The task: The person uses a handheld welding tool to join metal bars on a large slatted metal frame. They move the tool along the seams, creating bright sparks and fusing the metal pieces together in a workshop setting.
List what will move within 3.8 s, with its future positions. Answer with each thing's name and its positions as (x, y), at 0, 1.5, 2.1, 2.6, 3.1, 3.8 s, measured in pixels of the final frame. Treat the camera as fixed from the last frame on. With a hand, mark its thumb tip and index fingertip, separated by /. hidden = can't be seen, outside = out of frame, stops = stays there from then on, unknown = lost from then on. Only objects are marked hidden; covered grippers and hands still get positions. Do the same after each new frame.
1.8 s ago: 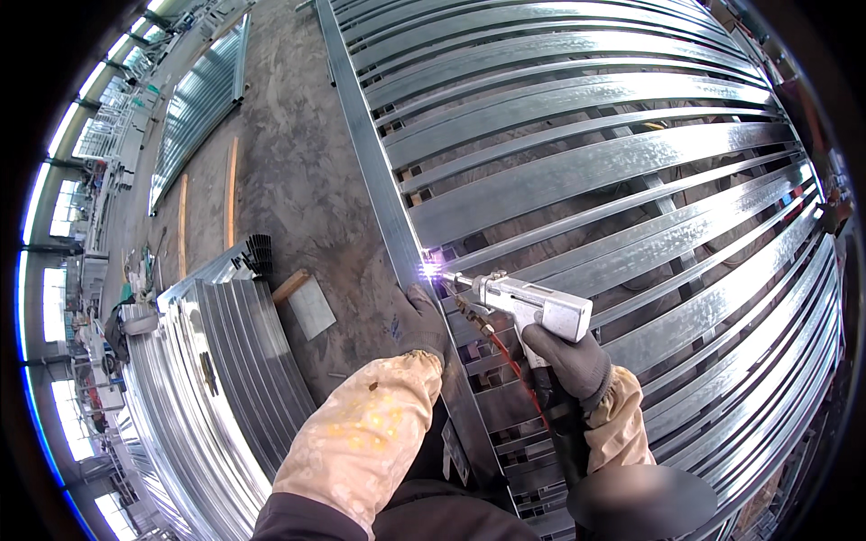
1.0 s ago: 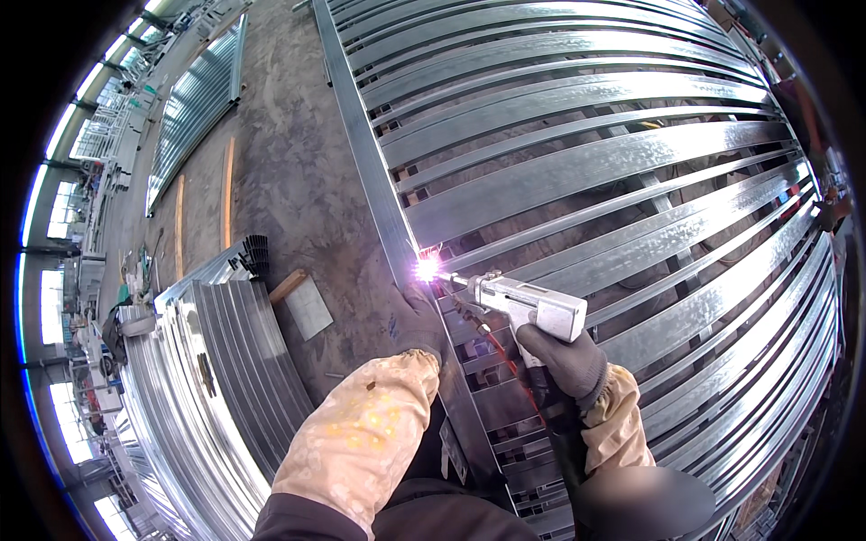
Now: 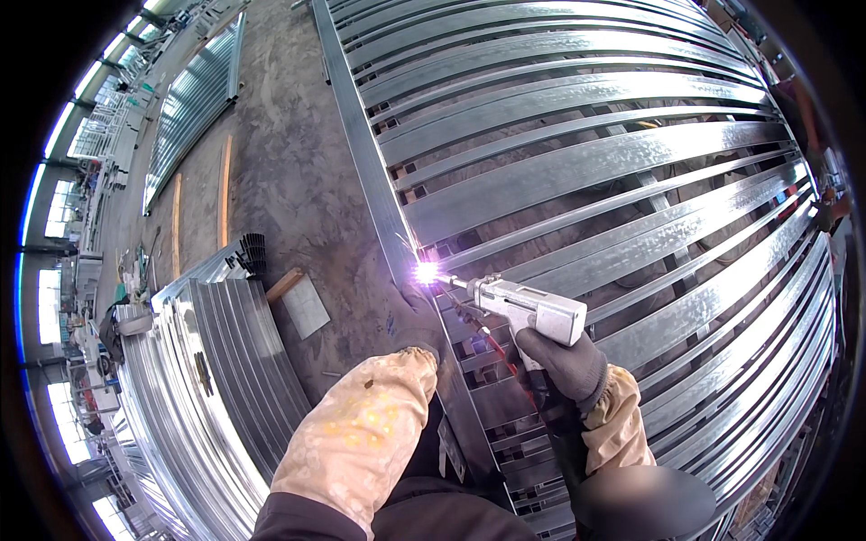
right hand: (520, 337)/(508, 323) (535, 336)/(522, 334) (522, 330)/(512, 322) (517, 332)/(507, 318) (518, 333)/(508, 319) (517, 338)/(505, 327)

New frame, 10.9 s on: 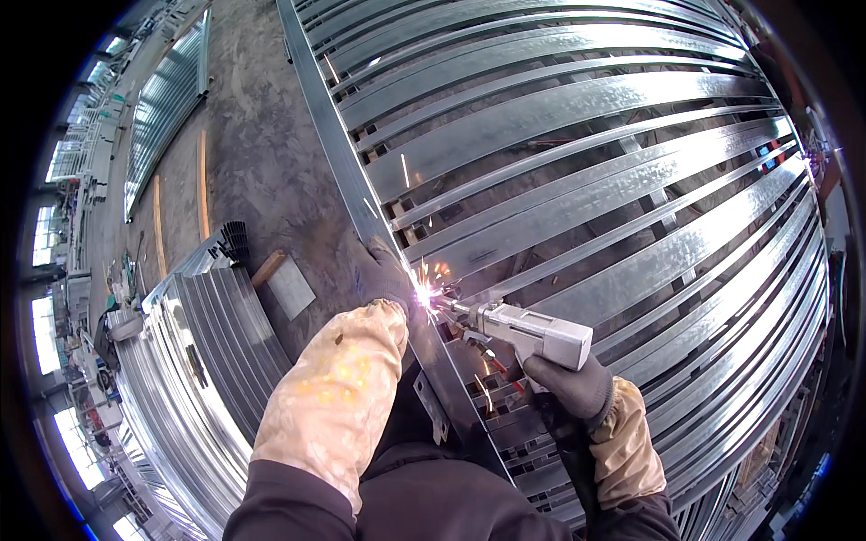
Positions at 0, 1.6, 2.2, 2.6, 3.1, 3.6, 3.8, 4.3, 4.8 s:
silver handheld welding gun: (539, 334) (545, 353) (547, 355) (546, 356) (550, 361) (549, 366) (566, 373) (561, 385) (559, 385)
right hand: (528, 364)/(515, 351) (535, 384)/(524, 370) (537, 386)/(524, 370) (540, 391)/(527, 357) (541, 393)/(529, 382) (539, 397)/(527, 385) (556, 402)/(543, 376) (553, 414)/(541, 387) (552, 414)/(539, 394)

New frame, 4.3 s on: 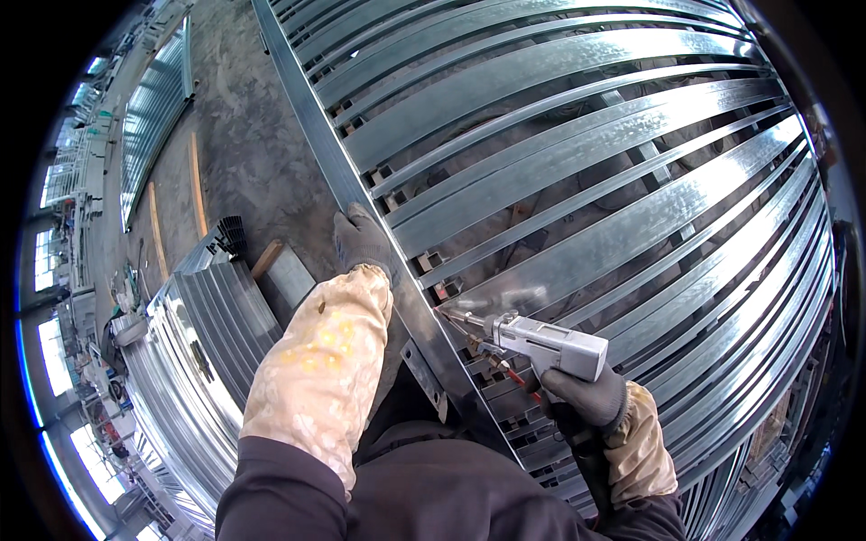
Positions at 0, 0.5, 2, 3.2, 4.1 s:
silver handheld welding gun: (553, 346) (552, 346) (556, 357) (561, 366) (564, 373)
right hand: (546, 377)/(533, 350) (546, 377)/(532, 357) (548, 387)/(533, 365) (554, 395)/(540, 366) (558, 403)/(545, 368)

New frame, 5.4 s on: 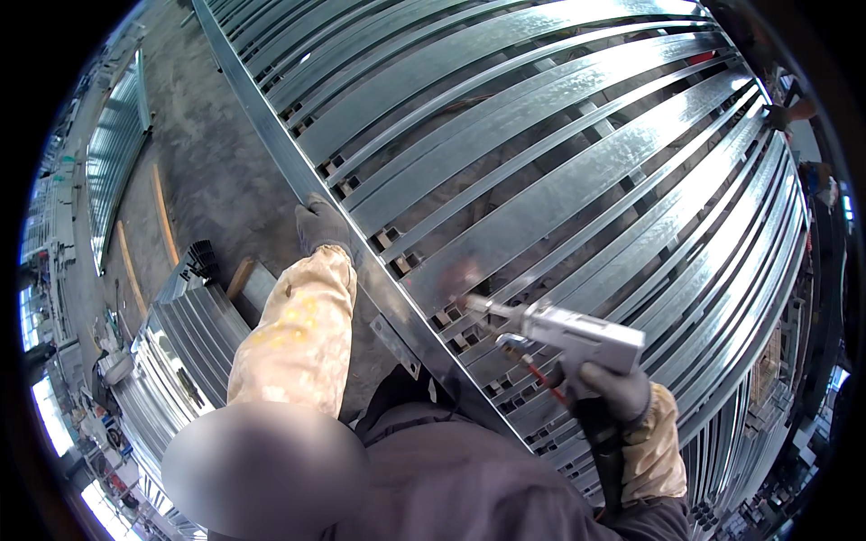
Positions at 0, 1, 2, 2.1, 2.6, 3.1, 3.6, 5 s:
silver handheld welding gun: (585, 337) hidden hidden hidden outside (726, 463) (567, 373) (548, 364)
left hand: (310, 191)/(311, 204) (318, 173)/(325, 183) (431, 350)/(437, 343) (430, 347)/(436, 340) (423, 339)/(434, 337) (407, 324)/(390, 320) (429, 350)/(415, 351) (430, 350)/(410, 347)

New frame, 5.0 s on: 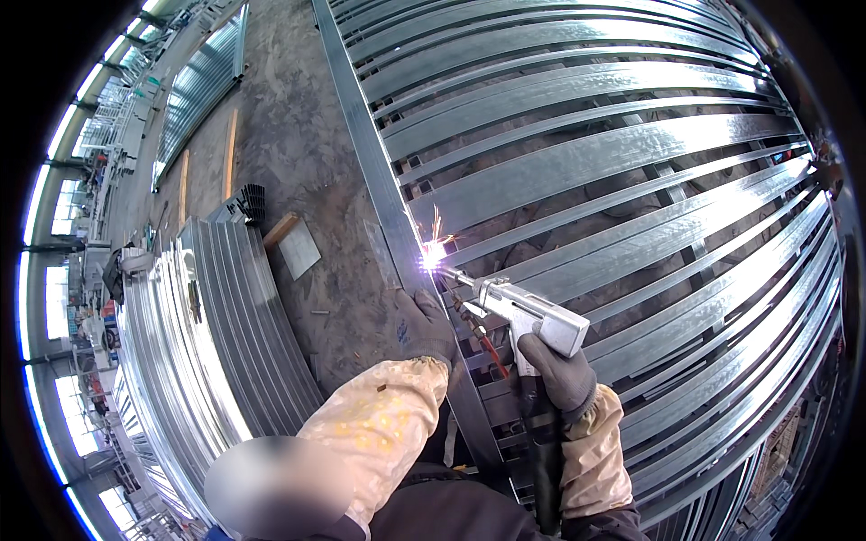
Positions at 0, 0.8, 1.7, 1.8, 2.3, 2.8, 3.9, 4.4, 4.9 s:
silver handheld welding gun: (534, 315) (538, 318) (542, 322) (539, 322) (543, 326) (559, 341) (550, 345) (552, 349) (551, 353)
right hand: (524, 338)/(513, 332) (522, 340)/(512, 333) (528, 345)/(515, 348) (526, 345)/(514, 346) (534, 349)/(521, 334) (547, 371)/(538, 346) (538, 371)/(527, 352) (539, 376)/(526, 360) (541, 382)/(526, 375)

